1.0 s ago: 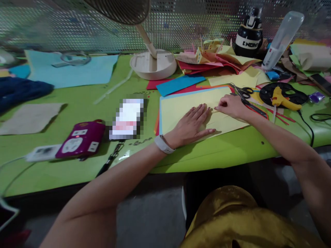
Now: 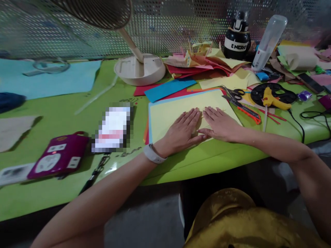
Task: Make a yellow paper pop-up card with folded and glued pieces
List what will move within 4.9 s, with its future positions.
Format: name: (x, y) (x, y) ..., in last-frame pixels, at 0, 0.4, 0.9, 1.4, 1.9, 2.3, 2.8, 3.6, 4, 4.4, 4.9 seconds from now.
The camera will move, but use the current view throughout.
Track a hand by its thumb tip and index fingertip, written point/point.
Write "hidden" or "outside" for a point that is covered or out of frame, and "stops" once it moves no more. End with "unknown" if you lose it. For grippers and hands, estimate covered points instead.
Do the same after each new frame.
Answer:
folded yellow paper piece: (202, 121) (202, 121) (202, 121) (196, 124) (192, 125) (195, 124) (194, 121) (192, 124) stops
left hand: (205, 137)/(202, 112) (205, 137)/(203, 112) (207, 137)/(202, 113) (191, 144)/(184, 116) (176, 130)/(175, 116) (183, 117)/(184, 119) (184, 118)/(183, 120) (179, 121)/(178, 123) (179, 121)/(178, 123) (179, 122)/(176, 124) (179, 122)/(175, 124)
right hand: (196, 131)/(200, 112) (196, 130)/(201, 112) (198, 130)/(201, 113) (205, 130)/(206, 110) (209, 128)/(211, 108) (209, 128)/(212, 109) (195, 127)/(190, 116) stops

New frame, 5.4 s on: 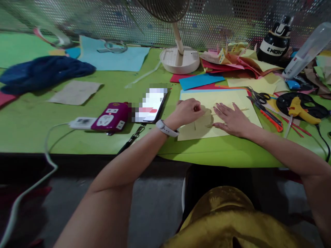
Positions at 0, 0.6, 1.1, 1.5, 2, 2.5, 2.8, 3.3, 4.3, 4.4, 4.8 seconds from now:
folded yellow paper piece: (212, 118) (214, 116) (218, 118) (225, 116) (218, 117) (218, 113) (220, 112) (226, 114) (218, 116) (218, 117) (223, 99)
left hand: (204, 111)/(198, 115) (206, 111)/(211, 103) (207, 117)/(221, 108) (202, 115)/(220, 110) (182, 122)/(203, 115) (211, 109)/(213, 110) (218, 115)/(213, 116) (227, 116)/(213, 116) (191, 105)/(175, 107) (198, 98)/(183, 101) (224, 90)/(215, 102)
right hand: (211, 125)/(210, 108) (210, 124)/(210, 109) (213, 128)/(215, 107) (232, 122)/(235, 102) (232, 121)/(235, 102) (222, 112)/(229, 114) (219, 116)/(227, 117) (243, 113)/(252, 113) (225, 111)/(230, 109) (225, 112)/(228, 110) (224, 101)/(230, 104)

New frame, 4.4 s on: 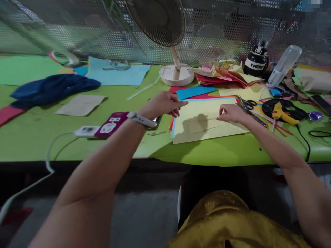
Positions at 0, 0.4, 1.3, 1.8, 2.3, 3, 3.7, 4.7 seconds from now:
folded yellow paper piece: (211, 123) (214, 106) (208, 113) (208, 112) (210, 108) (214, 112) (211, 101) (215, 109)
left hand: (192, 106)/(179, 109) (214, 98)/(207, 109) (211, 103)/(208, 110) (210, 104)/(207, 106) (211, 103)/(212, 105) (217, 113)/(220, 114) (205, 98)/(210, 99) (214, 110)/(212, 111)
right hand: (217, 118)/(220, 116) (216, 108)/(221, 110) (215, 119)/(205, 122) (215, 120)/(204, 122) (210, 119)/(208, 120) (211, 114)/(213, 114) (220, 99)/(226, 91) (212, 107)/(218, 108)

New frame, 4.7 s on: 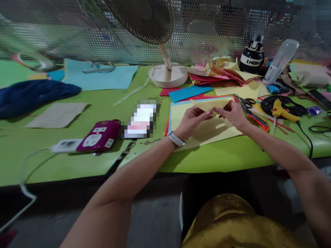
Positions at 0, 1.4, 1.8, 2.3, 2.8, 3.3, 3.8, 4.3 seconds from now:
left hand: (212, 111)/(210, 112) (211, 111)/(205, 113) (212, 111)/(201, 115) stops
right hand: (210, 108)/(216, 108) (211, 108)/(216, 109) (212, 103)/(218, 112) (211, 105)/(219, 112) (215, 98)/(220, 110) (216, 97)/(221, 109) (214, 98)/(219, 114) (206, 110)/(214, 118)

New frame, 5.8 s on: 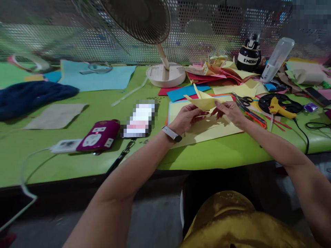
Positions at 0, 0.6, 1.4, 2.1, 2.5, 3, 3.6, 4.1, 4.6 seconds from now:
left hand: (207, 108)/(204, 106) (202, 102)/(199, 100) (210, 107)/(206, 113) (207, 107)/(205, 113) (206, 108)/(199, 109) (207, 107)/(201, 109) stops
right hand: (213, 98)/(212, 113) (207, 109)/(216, 116) (206, 106)/(218, 115) (249, 102)/(251, 99) (250, 101)/(251, 99) (247, 103)/(248, 100) (246, 100)/(247, 99) (245, 100)/(247, 94) (244, 104)/(248, 103)

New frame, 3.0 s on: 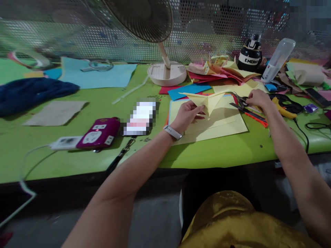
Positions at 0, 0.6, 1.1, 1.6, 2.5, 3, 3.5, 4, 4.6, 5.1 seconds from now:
folded yellow paper piece: (209, 103) (208, 102) (208, 101) (206, 99) (196, 91) (192, 89) (194, 89) stops
black-handled scissors: (242, 101) (241, 101) (242, 102) (241, 102) (216, 97) (206, 114) stops
left hand: (208, 106)/(201, 108) (207, 107)/(202, 108) (207, 107)/(201, 107) (207, 105)/(202, 106) (196, 95)/(189, 101) (192, 90)/(187, 99) (194, 91)/(188, 101) (196, 93)/(187, 101) stops
right hand: (247, 103)/(248, 100) (246, 100)/(248, 99) (246, 100)/(247, 94) (245, 104)/(248, 103) (215, 95)/(224, 106) (202, 119)/(216, 121) (202, 117)/(214, 120) stops

